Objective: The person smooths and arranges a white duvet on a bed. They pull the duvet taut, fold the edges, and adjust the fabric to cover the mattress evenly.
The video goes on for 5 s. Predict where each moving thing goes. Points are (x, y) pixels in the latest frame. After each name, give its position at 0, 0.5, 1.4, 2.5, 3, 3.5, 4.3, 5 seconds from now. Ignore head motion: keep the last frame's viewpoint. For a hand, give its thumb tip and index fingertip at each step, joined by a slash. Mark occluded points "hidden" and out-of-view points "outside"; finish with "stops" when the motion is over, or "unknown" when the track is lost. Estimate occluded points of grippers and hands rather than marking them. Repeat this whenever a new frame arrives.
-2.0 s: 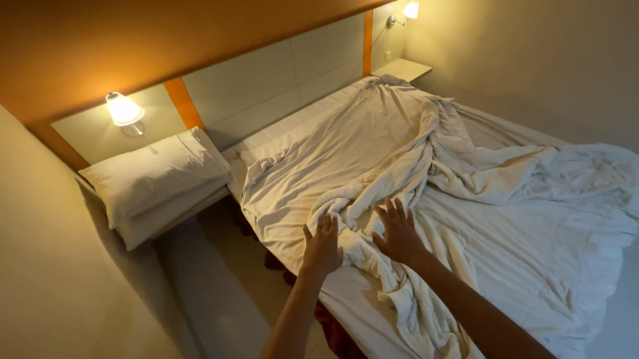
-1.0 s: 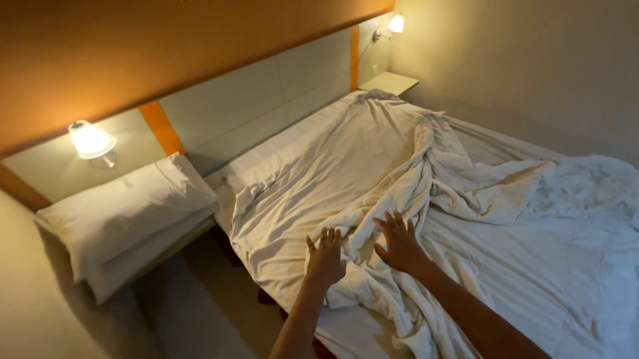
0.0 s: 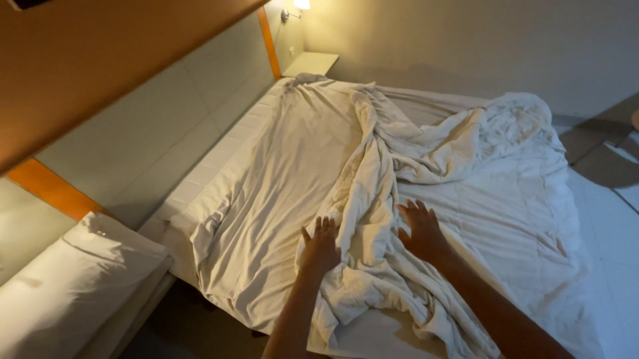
white quilted duvet: (377, 189) (377, 189) (377, 189) (377, 189) (377, 189) (377, 189) (377, 189) (368, 258)
left hand: (337, 250)/(330, 219) (349, 238)/(345, 209) (327, 225)/(330, 199) (312, 214)/(316, 192) (313, 224)/(321, 204) (319, 239)/(325, 214) (322, 262)/(323, 239) (324, 265)/(326, 241)
right hand: (400, 233)/(400, 207) (412, 233)/(416, 206) (374, 238)/(381, 213) (349, 240)/(363, 217) (339, 249)/(353, 226) (344, 249)/(353, 228) (313, 274)/(334, 261) (320, 274)/(330, 259)

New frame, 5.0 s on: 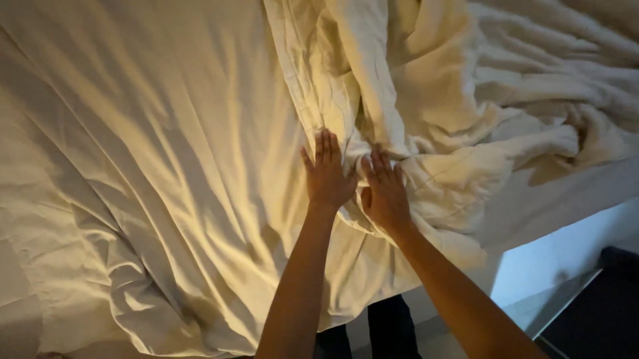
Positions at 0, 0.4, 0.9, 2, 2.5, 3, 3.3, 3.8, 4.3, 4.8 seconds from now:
white quilted duvet: (419, 110) (416, 115) (409, 104) (397, 145) (372, 162) (321, 181) (282, 189) (233, 209) (210, 241) (311, 222)
left hand: (357, 170)/(330, 133) (350, 168)/(332, 135) (351, 172)/(330, 138) (358, 163)/(345, 139) (342, 187)/(333, 159) (293, 195)/(288, 172) (263, 206)/(260, 183) (227, 231)/(223, 209) (188, 261)/(181, 232) (289, 258)/(261, 237)
right hand: (368, 189)/(367, 157) (366, 184)/(368, 153) (366, 181)/(367, 156) (370, 185)/(374, 165) (343, 205)/(348, 192) (302, 217)/(298, 196) (269, 227)/(265, 210) (245, 244)/(240, 225) (204, 268)/(198, 249) (311, 244)/(307, 225)

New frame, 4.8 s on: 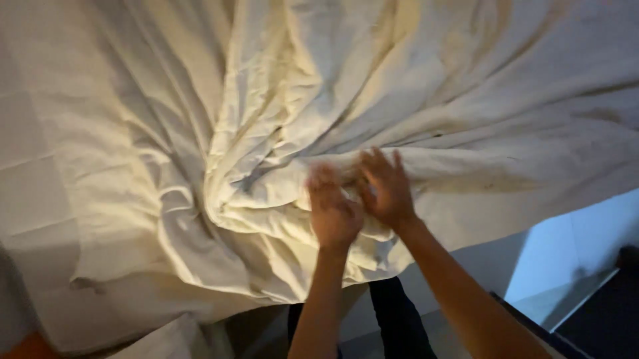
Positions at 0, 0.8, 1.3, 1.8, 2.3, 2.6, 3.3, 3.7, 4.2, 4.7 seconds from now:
white quilted duvet: (409, 115) (422, 121) (378, 139) (347, 152) (354, 151) (363, 154) (354, 157) (346, 155) (306, 168) (290, 173)
left hand: (343, 193)/(318, 167) (387, 210)/(380, 177) (365, 223)/(364, 198) (323, 260)/(330, 235) (330, 287)/(326, 253) (352, 279)/(356, 241) (257, 226)/(227, 207) (270, 222)/(243, 206) (177, 240)/(158, 215) (166, 252)/(146, 226)
right hand: (363, 185)/(361, 163) (426, 186)/(420, 165) (385, 217)/(375, 199) (351, 260)/(342, 240) (346, 285)/(337, 265) (360, 257)/(359, 234) (269, 268)/(274, 229) (269, 252)/(278, 213) (225, 272)/(226, 234) (218, 265)/(208, 245)

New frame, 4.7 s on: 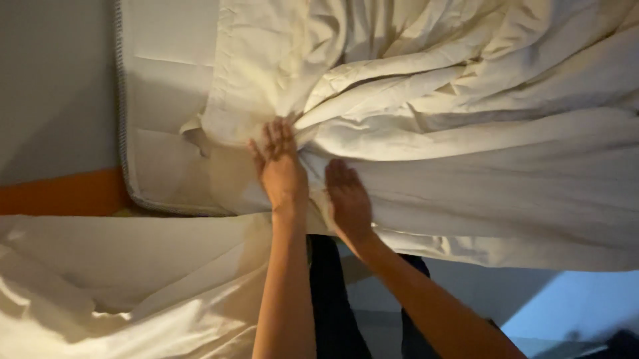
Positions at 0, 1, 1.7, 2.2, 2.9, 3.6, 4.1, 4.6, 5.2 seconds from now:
white quilted duvet: (464, 125) (504, 145) (462, 140) (458, 115) (592, 95) (622, 94) (591, 96) (584, 98) (530, 96)
left hand: (287, 153)/(282, 119) (349, 225)/(311, 212) (339, 208)/(314, 193) (345, 208)/(322, 185) (532, 157)/(538, 124) (516, 144)/(497, 109) (501, 117)/(500, 81) (505, 83)/(489, 55) (349, 44)/(348, 67)
right hand: (328, 188)/(330, 165) (418, 232)/(423, 200) (323, 164)/(304, 138) (325, 152)/(304, 144) (556, 113)/(549, 94) (553, 127)/(574, 90) (497, 151)/(531, 119) (497, 154)/(517, 126) (384, 180)/(382, 145)

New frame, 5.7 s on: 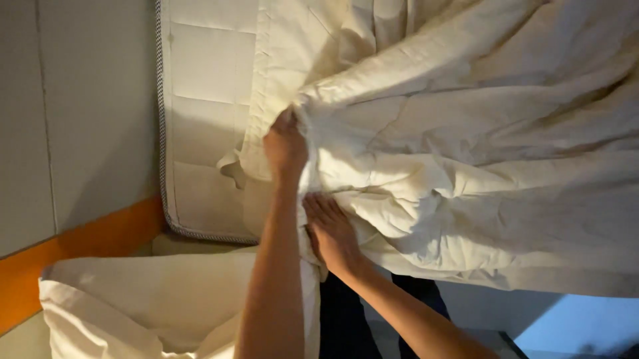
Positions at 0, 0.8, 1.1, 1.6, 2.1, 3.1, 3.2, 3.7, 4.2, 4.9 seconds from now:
white quilted duvet: (464, 145) (457, 144) (478, 139) (512, 144) (514, 137) (544, 159) (547, 166) (545, 169) (559, 173) (570, 171)
left hand: (291, 118)/(294, 108) (258, 137)/(243, 104) (371, 174)/(366, 142) (451, 217)/(443, 183) (431, 241)/(443, 220) (549, 257)/(566, 227) (546, 250)/(565, 227) (531, 288)/(548, 275) (597, 275)/(617, 243) (607, 259)/(638, 246)
right hand: (313, 224)/(307, 201) (290, 219)/(284, 192) (410, 190)/(409, 169) (487, 205)/(502, 180) (483, 232)/(486, 213) (586, 238)/(615, 213) (601, 234)/(611, 214) (586, 277)/(588, 261) outside outside

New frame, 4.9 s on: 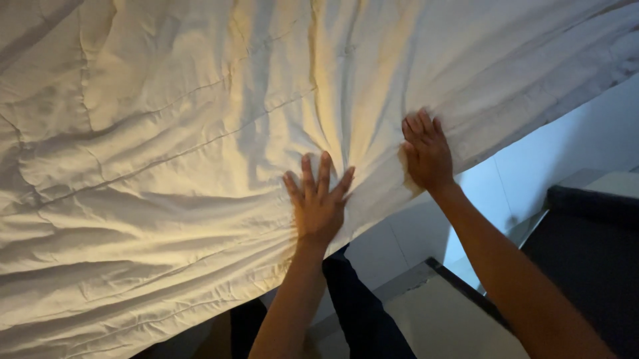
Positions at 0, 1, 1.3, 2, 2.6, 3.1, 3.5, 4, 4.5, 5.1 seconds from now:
white quilted duvet: (260, 130) (297, 115) (300, 110) (285, 104) (328, 45) (399, 14) outside (413, 8) (411, 20) (438, 24)
left hand: (349, 193)/(352, 167) (453, 151)/(454, 120) (447, 148)/(455, 123) (450, 162)/(456, 139) (442, 174)/(448, 132) (554, 111)/(551, 64) (555, 91)/(564, 55) (563, 113)/(576, 86) (581, 110)/(595, 88) (589, 102)/(601, 81)
right hand: (407, 142)/(404, 121) (472, 118)/(487, 77) (483, 111)/(480, 89) (489, 133)/(491, 107) (523, 102)/(543, 67) (582, 69)/(603, 27) (587, 58)/(594, 27) (591, 74)/(589, 53) (619, 76)/(634, 52) (623, 66)/(618, 56)

